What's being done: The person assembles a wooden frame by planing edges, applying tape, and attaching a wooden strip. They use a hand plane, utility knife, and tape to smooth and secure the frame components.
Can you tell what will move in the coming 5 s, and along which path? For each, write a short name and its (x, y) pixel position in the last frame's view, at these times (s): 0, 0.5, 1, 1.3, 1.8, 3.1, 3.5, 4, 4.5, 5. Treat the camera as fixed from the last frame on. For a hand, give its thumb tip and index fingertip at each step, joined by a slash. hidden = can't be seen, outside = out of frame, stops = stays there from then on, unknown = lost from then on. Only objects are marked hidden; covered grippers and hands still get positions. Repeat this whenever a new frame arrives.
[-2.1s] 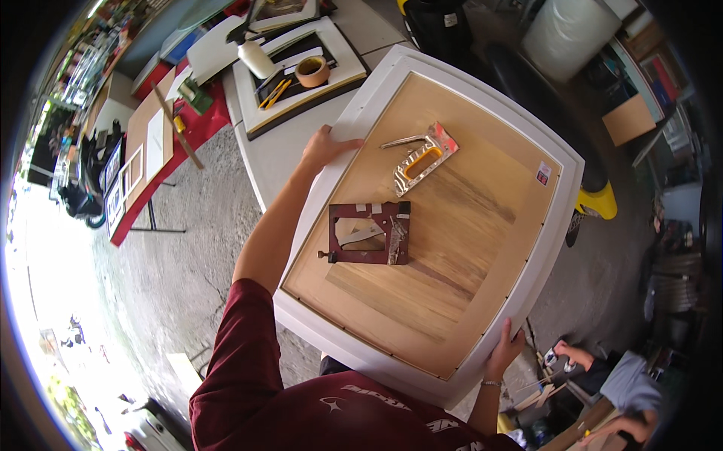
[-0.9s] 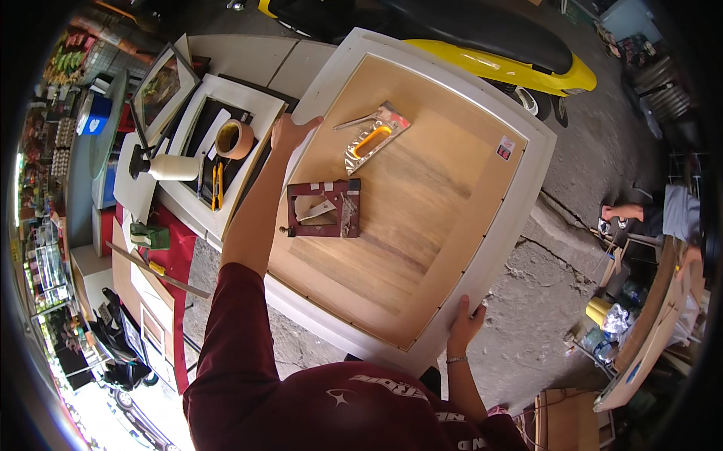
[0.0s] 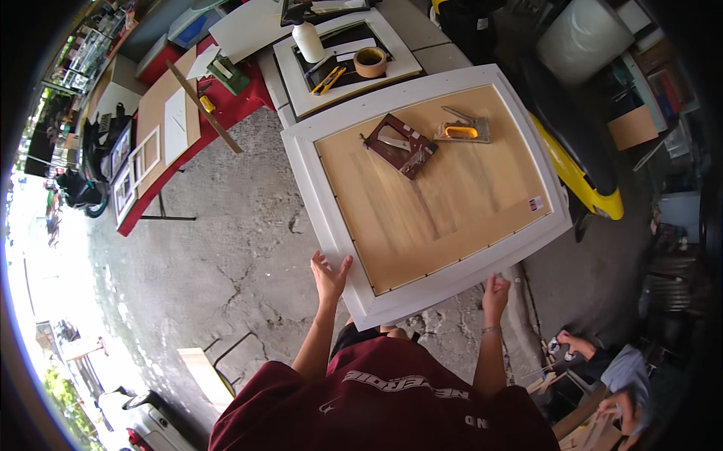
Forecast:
maroon point driver gun: (400, 145) (400, 145) (400, 145) (400, 145) (400, 145) (400, 145) (393, 147) (456, 200) (439, 320) (563, 265)
left hand: (348, 258)/(316, 252) (351, 241)/(322, 241) (323, 239)/(314, 247) (321, 236)/(313, 246) (317, 249)/(311, 248) (411, 198)/(393, 187) (411, 174)/(392, 162) (442, 235)/(441, 230) (416, 320)/(428, 322) (517, 278)/(518, 245)
right hand: (491, 274)/(492, 284) (549, 174)/(561, 178) (535, 157)/(539, 164) (536, 159)/(544, 163) (658, 306)/(647, 291) (585, 31)/(567, 18) (504, 186)/(499, 186) (478, 221)/(450, 177) (449, 343)/(437, 331) (554, 282)/(553, 276)

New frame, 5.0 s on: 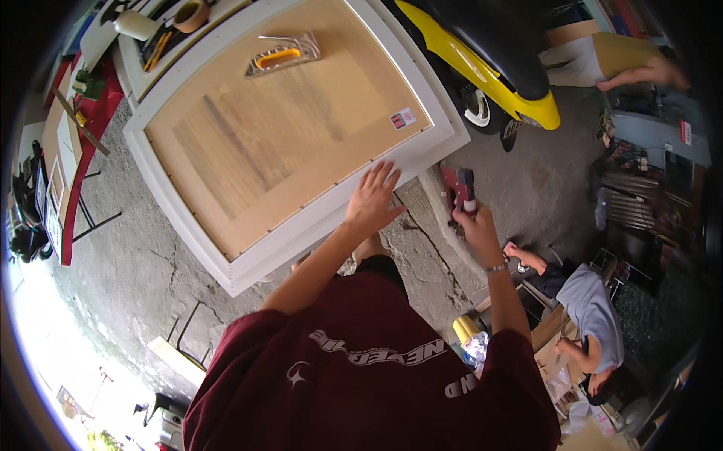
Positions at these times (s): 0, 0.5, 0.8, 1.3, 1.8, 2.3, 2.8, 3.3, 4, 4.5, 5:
maroon point driver gun: (461, 192) (461, 164) (461, 166) (403, 205) (393, 230) (343, 240) (309, 270) (298, 278) (260, 294) (331, 298) (385, 115)
silver and yellow staple gun: (282, 55) (282, 55) (282, 55) (282, 55) (282, 55) (282, 55) (282, 55) (282, 55) (282, 55) (282, 55) (300, 58)
left hand: (404, 209)/(398, 169) (417, 179)/(422, 136) (416, 175)/(422, 134) (371, 208)/(367, 170) (352, 215)/(350, 179) (326, 240)/(318, 205) (292, 259)/(278, 229) (291, 260)/(274, 232) (242, 262)/(239, 254) (231, 216)/(200, 204) (305, 76)/(296, 45)
right hand: (455, 212)/(456, 203) (458, 182)/(461, 178) (461, 187)/(462, 182) (405, 222)/(409, 217) (396, 248)/(400, 240) (352, 251)/(361, 249) (320, 284)/(328, 277) (313, 292)/(317, 281) (274, 304)/(284, 297) (340, 302)/(348, 295) (392, 136)/(399, 138)

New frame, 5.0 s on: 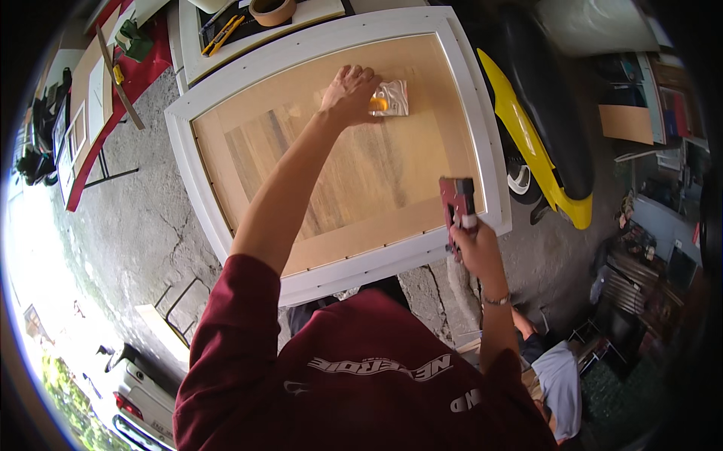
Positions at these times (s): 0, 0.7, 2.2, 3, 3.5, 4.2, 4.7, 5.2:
maroon point driver gun: (458, 212) (425, 47) (375, 68) (321, 85) (266, 95) (218, 122) (212, 143) (186, 141)
silver and yellow staple gun: (382, 100) (320, 206) stops
left hand: (380, 119)/(379, 81) (384, 41)/(374, 11) (341, 54)/(314, 23) (316, 70)/(289, 38) (273, 83)/(249, 52) (233, 103)/(210, 75) (216, 99)/(201, 79) (205, 104)/(193, 87)
right hand: (454, 226)/(457, 224) (422, 54)/(430, 69) (377, 76)/(382, 86) (332, 92)/(339, 103) (277, 94)/(292, 109) (234, 120)/(246, 128) (231, 143)/(242, 150) (205, 132)/(219, 146)

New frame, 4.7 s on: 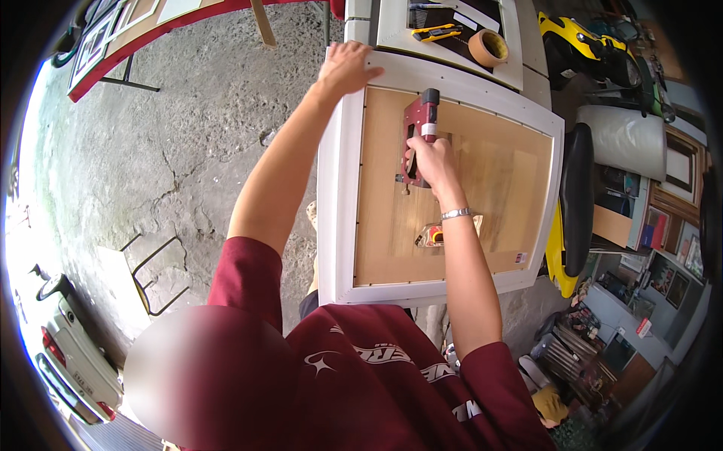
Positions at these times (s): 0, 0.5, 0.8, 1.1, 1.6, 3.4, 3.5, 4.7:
maroon point driver gun: (420, 136) (381, 109) (394, 163) (400, 205) (392, 216) stops
silver and yellow staple gun: (438, 235) (438, 235) (438, 235) (438, 235) (456, 222) (513, 295) (512, 295) (482, 300)
left hand: (381, 77)/(371, 46) (366, 74)/(359, 46) (362, 71)/(346, 41) (373, 205)/(369, 187) (351, 225)/(349, 208) (494, 281)/(484, 278) (494, 281)/(484, 278) (468, 281)/(462, 279)
right hand: (409, 140)/(408, 151) (380, 108)/(382, 131) (387, 167)/(385, 172) (385, 203)/(383, 215) (444, 190)/(459, 219) (509, 294)/(506, 297) (508, 294)/(505, 297) (475, 300)/(474, 304)

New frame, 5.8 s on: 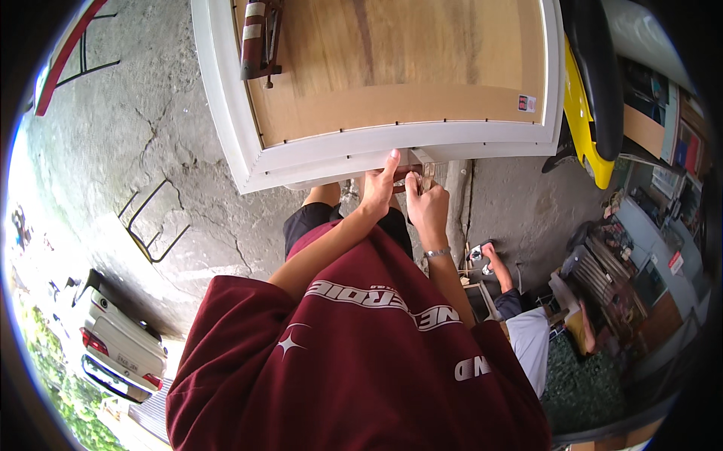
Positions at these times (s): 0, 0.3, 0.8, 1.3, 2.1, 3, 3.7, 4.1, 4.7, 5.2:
maroon point driver gun: (261, 39) (261, 39) (261, 39) (261, 39) (261, 39) (261, 39) (261, 39) (269, 16) (187, 186) (200, 158)
silver and yellow staple gun: (424, 178) (413, 185) (364, 182) (375, 183) (291, 200) (311, 220) (380, 44) (369, 41) stops
left hand: (394, 149)/(396, 152) (371, 150)/(382, 156) (339, 156)/(347, 158) (340, 156)/(351, 160) (267, 163)/(266, 158) (218, 166)/(228, 164) (128, 100)/(139, 104) (179, 51)/(185, 55) (236, 113)/(242, 120) (246, 108)/(257, 97)
right hand: (408, 174)/(413, 184) (400, 195)/(405, 198) (351, 190)/(363, 197) (355, 186)/(365, 192) (280, 204)/(295, 215) (302, 222)/(310, 222) (362, 36)/(395, 46) (258, 19)/(281, 30) (189, 178)/(197, 176) (201, 152)/(200, 157)

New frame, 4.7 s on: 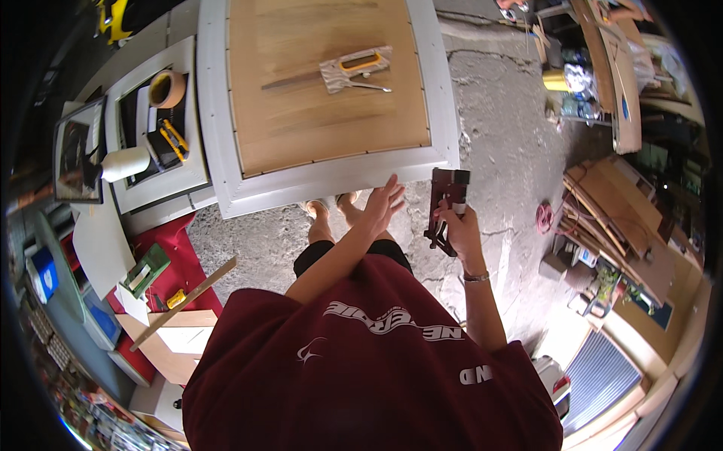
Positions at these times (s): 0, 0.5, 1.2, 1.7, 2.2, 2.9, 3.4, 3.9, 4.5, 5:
maroon point driver gun: (447, 209) (426, 201) (375, 210) (368, 218) (312, 216) (257, 226) (264, 215) (273, 95) (262, 100) (262, 100)
silver and yellow staple gun: (356, 68) (356, 68) (356, 68) (356, 68) (356, 68) (356, 68) (356, 68) (356, 68) (350, 78) (425, 198)
left hand: (392, 176)/(395, 177) (393, 163)/(382, 159) (342, 173)/(336, 168) (334, 176)/(331, 172) (293, 182)/(289, 177) (254, 192)/(258, 187) (255, 197)/(265, 193) (266, 219)/(283, 222) (335, 210)/(343, 215) (394, 169)/(387, 169)
right hand: (440, 211)/(439, 206) (420, 204)/(422, 208) (373, 214)/(377, 216) (363, 230)/(368, 227) (314, 223)/(322, 226) (262, 233)/(271, 227) (276, 207)/(281, 210) (287, 82)/(295, 84) (374, 87)/(367, 76) (418, 198)/(422, 203)

